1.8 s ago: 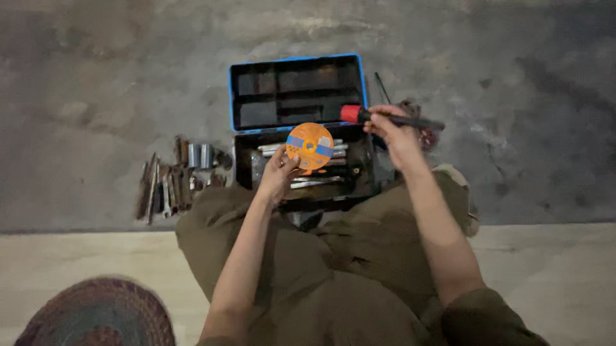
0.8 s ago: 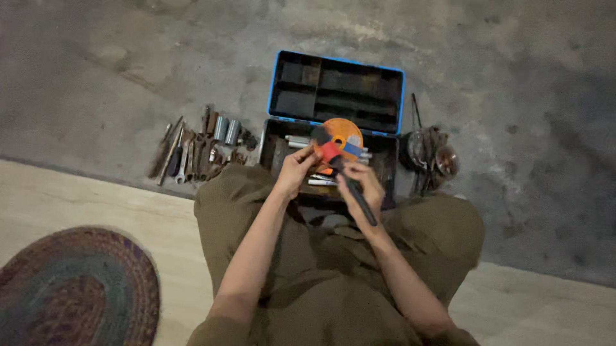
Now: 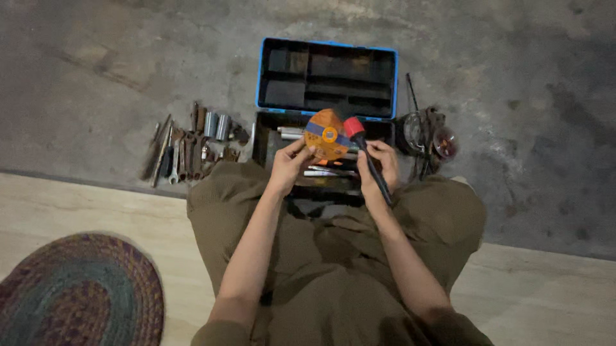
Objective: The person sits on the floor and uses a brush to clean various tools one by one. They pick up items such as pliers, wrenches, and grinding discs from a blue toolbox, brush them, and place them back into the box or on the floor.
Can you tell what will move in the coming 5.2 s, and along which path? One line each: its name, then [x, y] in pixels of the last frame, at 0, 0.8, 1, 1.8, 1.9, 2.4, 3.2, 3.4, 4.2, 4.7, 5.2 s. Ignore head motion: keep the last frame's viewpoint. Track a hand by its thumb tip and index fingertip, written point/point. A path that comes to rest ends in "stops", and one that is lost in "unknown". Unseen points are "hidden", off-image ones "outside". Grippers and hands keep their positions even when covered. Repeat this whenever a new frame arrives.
black brush with red collar: [367, 157] [367, 160] [351, 175] [362, 161] [343, 175] [335, 173] [348, 167] [351, 166] [363, 172] [358, 175] [349, 174]
orange grinding disc with grey back: [328, 135] [330, 128] [329, 127] [328, 127] [325, 129] [319, 129] [324, 123] [323, 120] [317, 130] [320, 118] [316, 117]
left hand: [310, 149]/[313, 139] [313, 146]/[315, 136] [314, 144]/[313, 135] [318, 141]/[312, 130] [318, 145]/[311, 128] [301, 130]/[305, 128] [316, 139]/[309, 135] [315, 138]/[308, 131] [304, 132]/[313, 121] [286, 125]/[314, 120] [302, 124]/[312, 122]
right hand: [360, 152]/[368, 151] [360, 160]/[368, 154] [344, 174]/[351, 169] [355, 161]/[364, 158] [337, 176]/[344, 169] [331, 173]/[339, 166] [344, 166]/[352, 161] [347, 165]/[354, 160] [356, 169]/[363, 165] [350, 174]/[356, 169] [342, 176]/[347, 173]

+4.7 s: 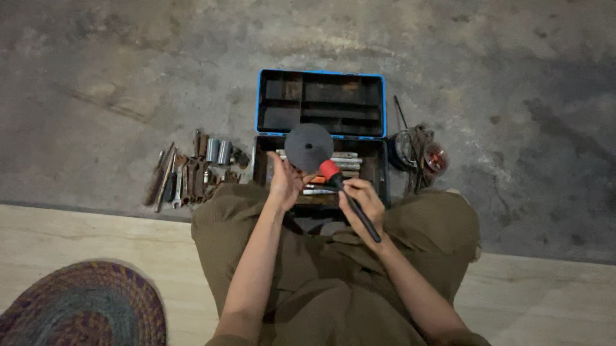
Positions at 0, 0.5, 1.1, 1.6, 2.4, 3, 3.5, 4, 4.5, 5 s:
black brush with red collar: [347, 196] [338, 195] [352, 183] [344, 189] [367, 175] [361, 197] [364, 184] [357, 188] [366, 177] [390, 157]
orange grinding disc with grey back: [309, 146] [305, 145] [308, 144] [315, 155] [302, 163] [302, 149] [301, 156] [301, 162] [307, 166] [318, 157]
left hand: [277, 153]/[304, 148] [292, 152]/[302, 150] [305, 161]/[302, 148] [314, 173]/[309, 151] [299, 174]/[310, 156] [288, 158]/[293, 147] [293, 156]/[298, 140] [275, 146]/[316, 149] [276, 146]/[319, 151] [293, 145]/[307, 143]
right hand: [340, 195]/[345, 190] [332, 197]/[337, 193] [344, 181]/[349, 175] [338, 186]/[342, 180] [367, 172]/[370, 175] [351, 188]/[359, 190] [359, 177]/[361, 182] [354, 180]/[359, 183] [362, 173]/[367, 172] [384, 143]/[382, 141]

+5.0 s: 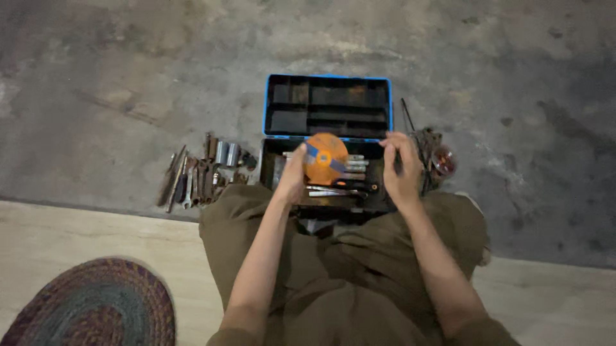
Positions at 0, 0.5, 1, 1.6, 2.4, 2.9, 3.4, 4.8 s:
black brush with red collar: [396, 159] [422, 153] [453, 192] [432, 170] [377, 183] [372, 196] [367, 157] [352, 170]
orange grinding disc with grey back: [324, 159] [387, 128] [430, 163] [422, 167] [436, 160] stops
long rusty ring wrench: [339, 191] [339, 191] [339, 191] [339, 191] [339, 191] [323, 198] [332, 163] [331, 134]
left hand: [301, 147]/[315, 146] [339, 138]/[346, 130] [301, 194]/[301, 183] [306, 196]/[307, 188] [300, 194]/[300, 173] [298, 194]/[295, 171] [308, 154]/[307, 156] [296, 162]/[307, 160]
right hand: [390, 144]/[388, 143] [403, 137]/[401, 139] [439, 173]/[440, 176] [418, 173]/[431, 174] [343, 187]/[344, 187] [335, 198]/[331, 195] [365, 171]/[368, 161] [351, 165]/[347, 166]

